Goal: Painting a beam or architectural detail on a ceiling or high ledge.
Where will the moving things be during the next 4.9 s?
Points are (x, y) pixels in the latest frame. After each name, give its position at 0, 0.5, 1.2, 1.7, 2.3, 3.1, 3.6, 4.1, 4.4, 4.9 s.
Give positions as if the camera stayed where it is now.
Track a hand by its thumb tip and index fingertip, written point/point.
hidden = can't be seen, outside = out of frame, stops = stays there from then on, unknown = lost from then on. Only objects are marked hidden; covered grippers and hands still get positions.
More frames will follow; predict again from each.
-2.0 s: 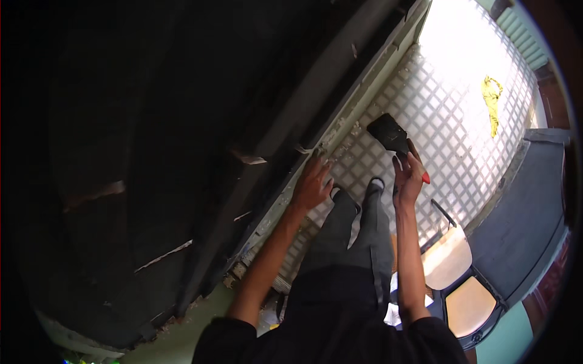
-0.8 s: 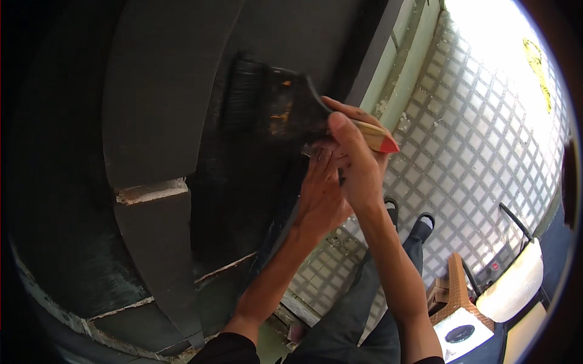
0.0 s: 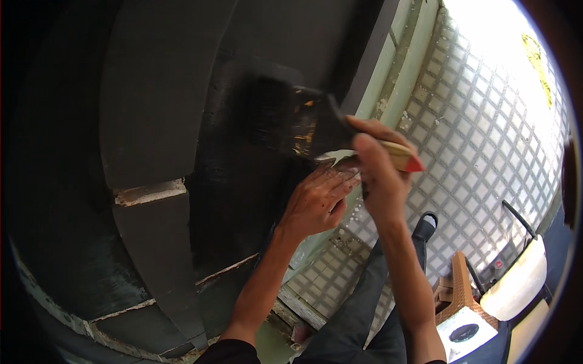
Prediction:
wide paintbrush with red-tipped wooden handle: (326, 127) (332, 131) (314, 147) (285, 176) (289, 198) (319, 133) (321, 72) (332, 74) (341, 87) (350, 84)
left hand: (340, 196)/(354, 182) (341, 200)/(351, 188) (346, 204)/(342, 194) (332, 227)/(332, 214) (324, 211)/(328, 204) (339, 209)/(329, 209) stops
right hand: (364, 132)/(353, 118) (359, 141)/(354, 131) (313, 146)/(318, 128) (284, 187)/(286, 164) (296, 213)/(300, 187) (340, 147)/(329, 133) (359, 75)/(345, 67) (364, 74)/(352, 70) (377, 90)/(365, 83) (393, 88)/(379, 82)

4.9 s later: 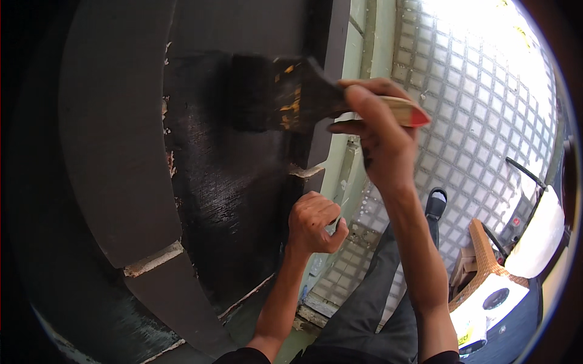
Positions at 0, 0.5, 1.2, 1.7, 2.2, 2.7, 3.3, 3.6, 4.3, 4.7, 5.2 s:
wide paintbrush with red-tipped wooden handle: (319, 96) (319, 105) (328, 117) (456, 124) (456, 73) (293, 53) (284, 61) (327, 67) (294, 49) (309, 60) (321, 63)
left hand: (338, 218)/(328, 222) (343, 219)/(338, 218) (341, 221)/(334, 220) (342, 213)/(330, 217) (382, 92)/(379, 60) (373, 70)/(366, 49) (380, 75)/(371, 51) (376, 74)/(366, 51) (383, 82)/(371, 54) (384, 74)/(374, 50) (383, 75)/(373, 49)
right hand: (364, 90)/(349, 85) (310, 105)/(323, 102) (326, 118)/(326, 107) (487, 142)/(474, 126) (493, 90)/(468, 67) (352, 46)/(318, 40) (343, 50)/(320, 47) (356, 59)/(344, 57) (351, 30)/(331, 38) (359, 47)/(343, 50) (350, 59)/(344, 57)

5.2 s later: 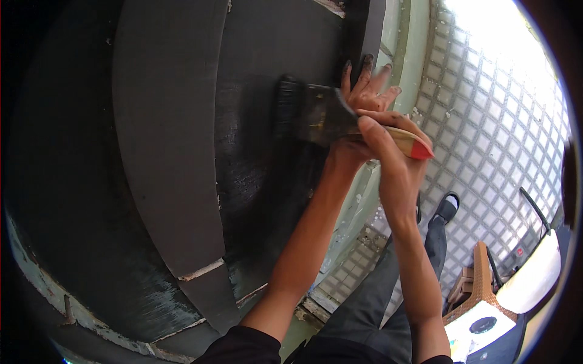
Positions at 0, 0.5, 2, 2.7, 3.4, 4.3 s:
wide paintbrush with red-tipped wooden handle: (342, 121) (369, 119) (367, 104) (313, 160) (365, 118) (306, 140)
left hand: (402, 117)/(397, 87) (401, 124)/(394, 90) (376, 188)/(380, 174) (371, 199)/(372, 189) (368, 199)/(373, 187) (373, 195)/(377, 182)
right hand: (367, 122)/(363, 114) (384, 121)/(381, 115) (385, 103)/(378, 99) (327, 147)/(331, 133) (383, 119)/(379, 112) (335, 147)/(329, 126)

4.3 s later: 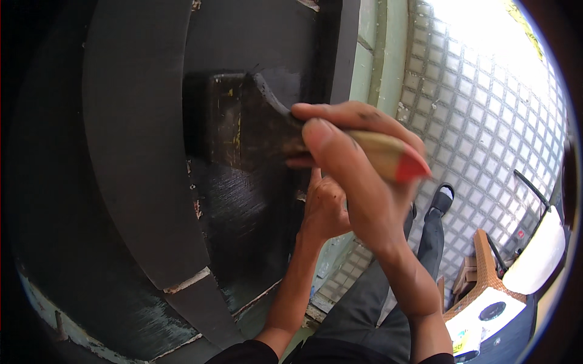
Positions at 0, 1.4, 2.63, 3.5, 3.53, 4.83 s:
wide paintbrush with red-tipped wooden handle: (282, 133) (308, 139) (350, 66) (350, 64) (341, 59) (293, 80)
right hand: (314, 137)/(307, 116) (343, 134)/(334, 127) (353, 52)/(362, 53) (379, 59)/(363, 56) (378, 55)/(358, 50) (352, 68)/(329, 62)

